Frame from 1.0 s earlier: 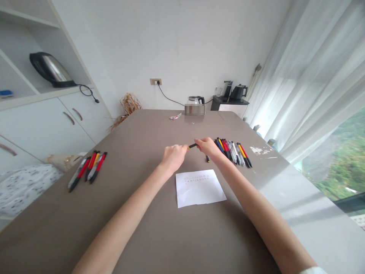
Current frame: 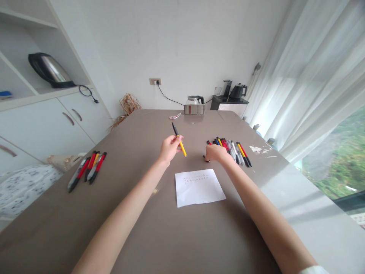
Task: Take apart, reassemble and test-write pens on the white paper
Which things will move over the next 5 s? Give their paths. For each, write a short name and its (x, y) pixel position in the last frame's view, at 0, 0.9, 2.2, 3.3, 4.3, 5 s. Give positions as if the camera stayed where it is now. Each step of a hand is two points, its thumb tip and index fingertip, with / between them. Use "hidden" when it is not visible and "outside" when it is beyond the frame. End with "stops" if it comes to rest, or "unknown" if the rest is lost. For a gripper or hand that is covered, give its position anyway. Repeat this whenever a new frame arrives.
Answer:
yellow pen with black grip: (180, 142) (179, 141) (179, 140) (178, 139) (184, 139) (183, 135)
black pen clicker cap: (206, 158) (191, 154) (192, 153) (191, 151) (193, 142) (195, 133)
left hand: (182, 137)/(184, 139) (180, 136)/(177, 136) (179, 136)/(177, 136) (178, 136)/(176, 136) (180, 136)/(182, 136) (179, 134)/(181, 134)
right hand: (207, 161)/(208, 156) (193, 157)/(191, 153) (193, 155)/(191, 151) (193, 155)/(189, 148) (195, 144)/(189, 141) (198, 132)/(191, 132)

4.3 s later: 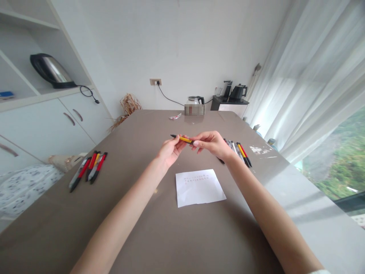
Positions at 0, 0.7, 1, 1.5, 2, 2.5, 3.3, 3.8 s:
yellow pen with black grip: (184, 139) (184, 135) (197, 139) (210, 139) (211, 174) (206, 170) stops
black pen clicker cap: (194, 142) (195, 134) (216, 143) (228, 139) (227, 174) (220, 160) stops
left hand: (180, 137)/(182, 136) (179, 134)/(182, 134) (191, 138)/(193, 135) (218, 192)/(209, 182) (214, 221)/(204, 190) (216, 224)/(206, 196) stops
right hand: (196, 144)/(190, 142) (199, 132)/(191, 133) (190, 138)/(192, 136) (201, 134)/(197, 140) (192, 175)/(193, 173) (190, 176)/(194, 180) stops

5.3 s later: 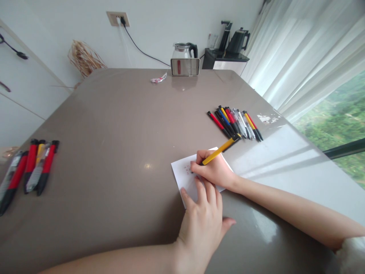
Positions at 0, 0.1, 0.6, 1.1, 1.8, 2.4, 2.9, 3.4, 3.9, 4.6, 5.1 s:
yellow pen with black grip: (216, 154) (216, 154) (216, 153) (219, 152) (217, 153) (219, 157) (222, 125) (210, 124) (207, 126) stops
black pen clicker cap: (236, 138) (236, 138) (237, 138) (241, 137) (237, 137) (231, 175) (228, 100) (207, 99) (205, 105) stops
left hand: (232, 218)/(215, 186) (232, 218)/(215, 186) (232, 218)/(215, 186) (232, 217)/(215, 185) (231, 217)/(215, 185) (232, 217)/(215, 185) (235, 142)/(234, 102) (224, 133)/(212, 87) (221, 133)/(214, 99) stops
right hand: (195, 165)/(200, 169) (194, 165)/(200, 169) (194, 165)/(201, 169) (197, 164)/(203, 168) (196, 163)/(203, 167) (203, 143)/(201, 137) (210, 148)/(207, 150) (208, 148)/(202, 146) (207, 149)/(204, 149) stops

